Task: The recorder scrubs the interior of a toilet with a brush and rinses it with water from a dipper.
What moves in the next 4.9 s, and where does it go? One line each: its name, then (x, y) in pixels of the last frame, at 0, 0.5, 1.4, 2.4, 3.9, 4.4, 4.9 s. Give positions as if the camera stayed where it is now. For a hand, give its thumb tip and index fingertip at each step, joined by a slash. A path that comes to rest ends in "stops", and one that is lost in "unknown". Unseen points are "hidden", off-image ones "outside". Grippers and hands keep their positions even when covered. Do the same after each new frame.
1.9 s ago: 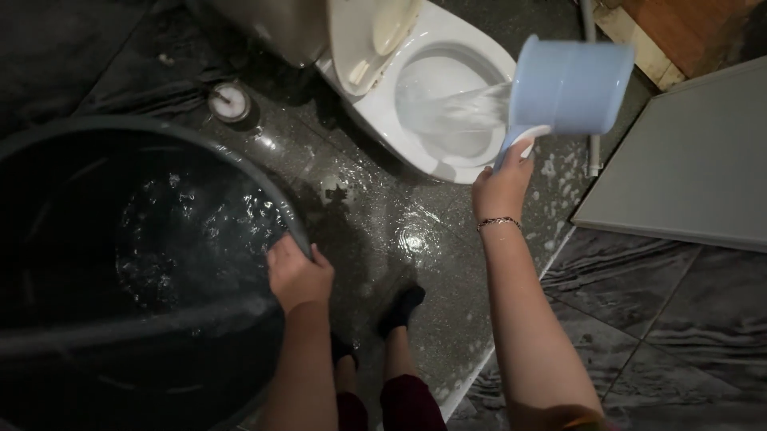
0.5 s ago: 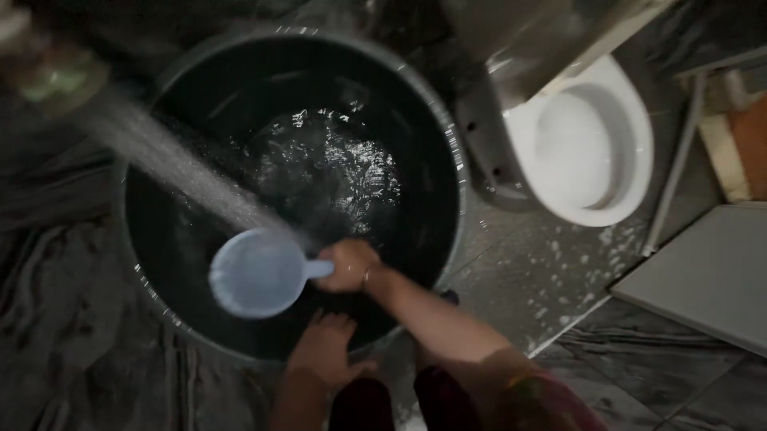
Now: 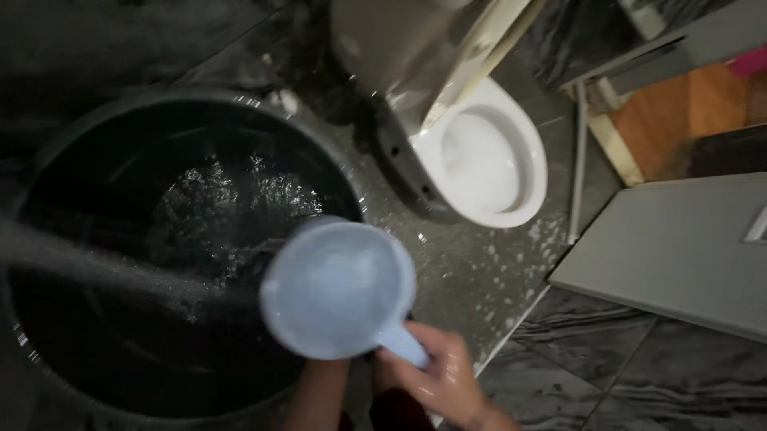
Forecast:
light blue plastic dipper: (339, 289) (449, 207) (565, 70) (596, 80) (669, 263) (690, 213) (739, 162)
cream toilet seat ring: (482, 57) (482, 57) (482, 57) (482, 57) (522, 157) (523, 153) (512, 160)
left hand: (362, 314)/(340, 281) (363, 272)/(342, 249) (367, 266)/(343, 253) (370, 263)/(344, 245) (550, 219)/(559, 218) (545, 217)/(568, 203) (535, 225)/(555, 210)
right hand: (389, 360)/(386, 334) (470, 260)/(460, 263) (551, 122)/(540, 128) (602, 128)/(585, 127) (642, 333)/(658, 315) (656, 261)/(665, 244) (673, 208)/(699, 188)

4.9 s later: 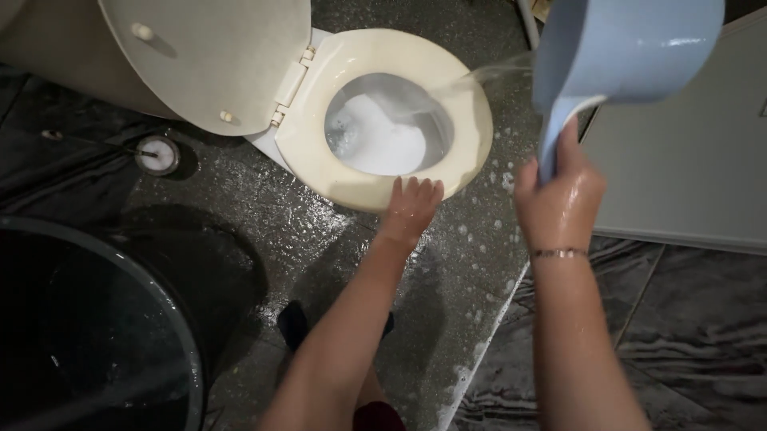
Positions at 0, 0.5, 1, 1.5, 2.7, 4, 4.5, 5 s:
light blue plastic dipper: (621, 50) (486, 179) (72, 351) (148, 378) (320, 223) (439, 216) (104, 286) (180, 290)
left hand: (419, 205)/(436, 180) (347, 218)/(350, 200) (20, 404)/(14, 400) (28, 422)/(43, 413) (312, 279)/(314, 284) (333, 265)/(325, 257) (19, 333)/(35, 325) outside
right hand: (534, 163)/(570, 115) (447, 289)/(477, 255) (159, 355)/(148, 333) (180, 378)/(189, 364) (318, 279)/(322, 278) (407, 287)/(421, 259) (164, 376)/(148, 349) (193, 332)/(198, 318)

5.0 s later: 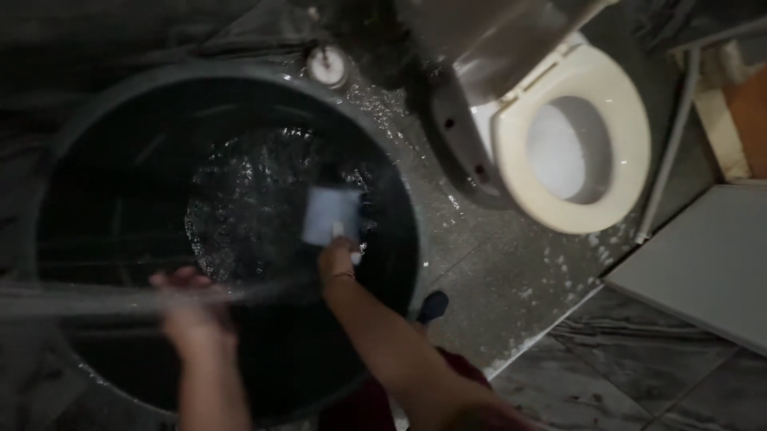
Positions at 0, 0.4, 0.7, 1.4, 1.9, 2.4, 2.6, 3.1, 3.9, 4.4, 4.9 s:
light blue plastic dipper: (332, 217) (263, 254) (261, 272) (479, 247) (621, 231) outside (656, 356) (634, 242) outside outside outside
cream toilet lid: (563, 36) (563, 36) (563, 36) (563, 36) (563, 36) (563, 36) (563, 36) (563, 36) (600, 52) (585, 136) (607, 133)
left hand: (154, 275)/(182, 268) (184, 263)/(196, 262) (101, 286)/(113, 265) (421, 284)/(414, 269) (287, 299)/(282, 286) (353, 342)/(350, 325) (379, 324)/(376, 311) (495, 268)/(482, 256) (576, 99)/(562, 100) (606, 208)/(608, 198) (630, 209)/(650, 186)
right hand: (333, 261)/(337, 250) (309, 282)/(317, 268) (340, 342)/(336, 324) unknown

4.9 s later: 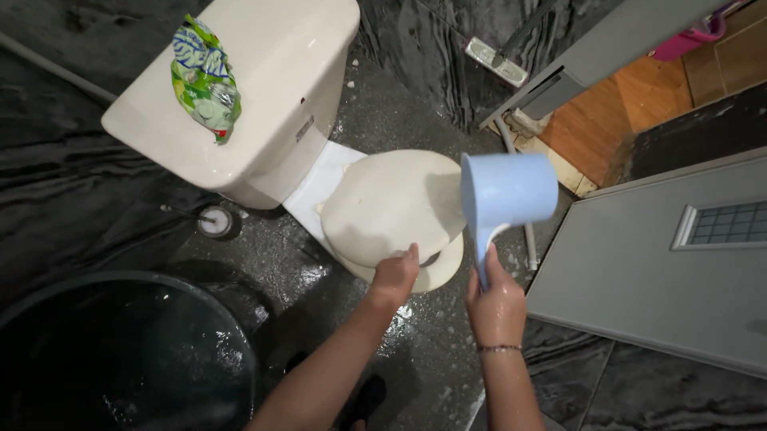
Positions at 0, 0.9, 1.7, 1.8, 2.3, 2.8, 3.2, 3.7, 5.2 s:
light blue plastic dipper: (506, 192) (534, 288) (548, 331) (547, 330) (496, 312) (415, 318) (205, 412) (243, 377) (388, 349)
cream toilet seat ring: (429, 271) (429, 271) (414, 206) (415, 207) (429, 183) (303, 229) stops
cream toilet lid: (393, 208) (333, 158) stops
left hand: (404, 266)/(411, 244) (406, 261)/(405, 243) (449, 274)/(449, 274) (452, 273)/(451, 273) (400, 243)/(398, 241) (283, 241)/(260, 254) (218, 270)/(211, 267) (196, 266)/(189, 258) (343, 330)/(327, 315)
right hand: (474, 269)/(490, 243) (503, 346)/(520, 334) (531, 379)/(540, 370) (530, 378)/(540, 369) (492, 367)/(498, 356) (427, 383)/(429, 368) outside/(269, 413) (250, 428)/(256, 419) (401, 366)/(400, 374)

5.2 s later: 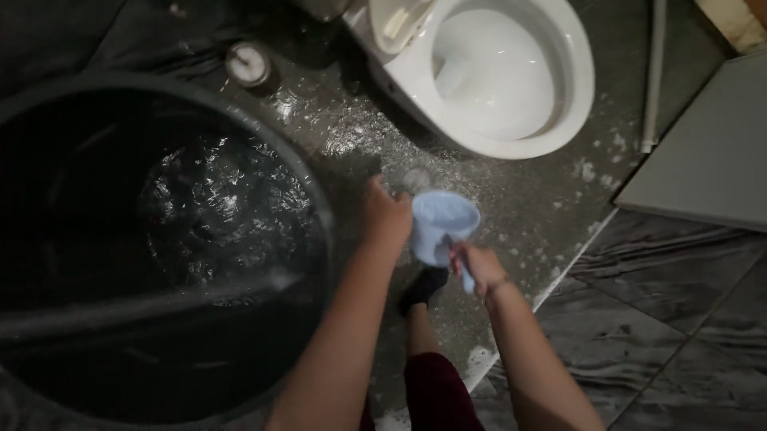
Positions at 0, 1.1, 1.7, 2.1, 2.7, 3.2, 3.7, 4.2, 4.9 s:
light blue plastic dipper: (443, 227) (429, 137) (250, 232) (256, 189) (109, 249) (559, 160) outside outside outside
left hand: (401, 192)/(380, 174) (383, 183)/(371, 168) (214, 260)/(224, 254) (155, 322)/(162, 306) (234, 307)/(252, 311) (442, 180)/(456, 181) (610, 106)/(613, 113) outside outside
right hand: (457, 247)/(454, 256) (432, 176)/(425, 181) (320, 319)/(311, 284) (277, 225)/(282, 220) (198, 270)/(199, 245) (590, 274)/(586, 239) outside outside outside

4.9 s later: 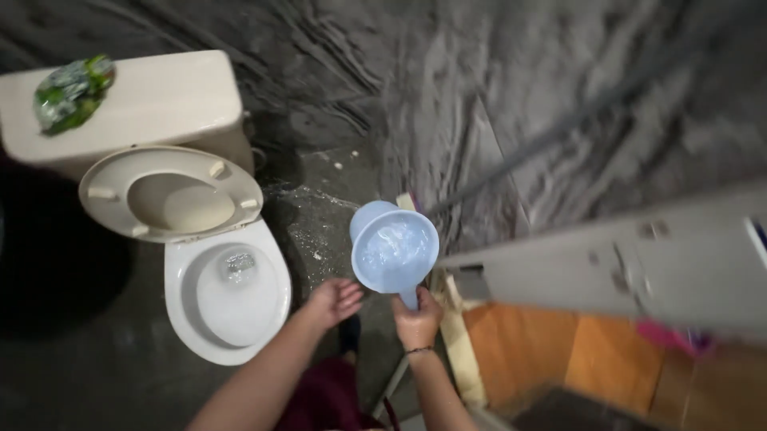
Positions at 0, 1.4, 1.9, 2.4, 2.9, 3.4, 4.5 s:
light blue plastic dipper: (393, 248) (243, 219) (231, 216) (235, 245) (255, 245) (251, 251) (293, 271)
left hand: (342, 276)/(350, 278) (266, 336)/(277, 329) (294, 315)/(300, 313) (264, 318)/(268, 315) (270, 322)/(273, 320) (264, 329)/(267, 325) (250, 357)/(255, 351)
right hand: (394, 291)/(404, 287) (261, 242)/(263, 240) (257, 233)/(254, 235) (246, 264)/(245, 258) (262, 266)/(260, 261) (267, 263)/(266, 263) (287, 285)/(294, 285)

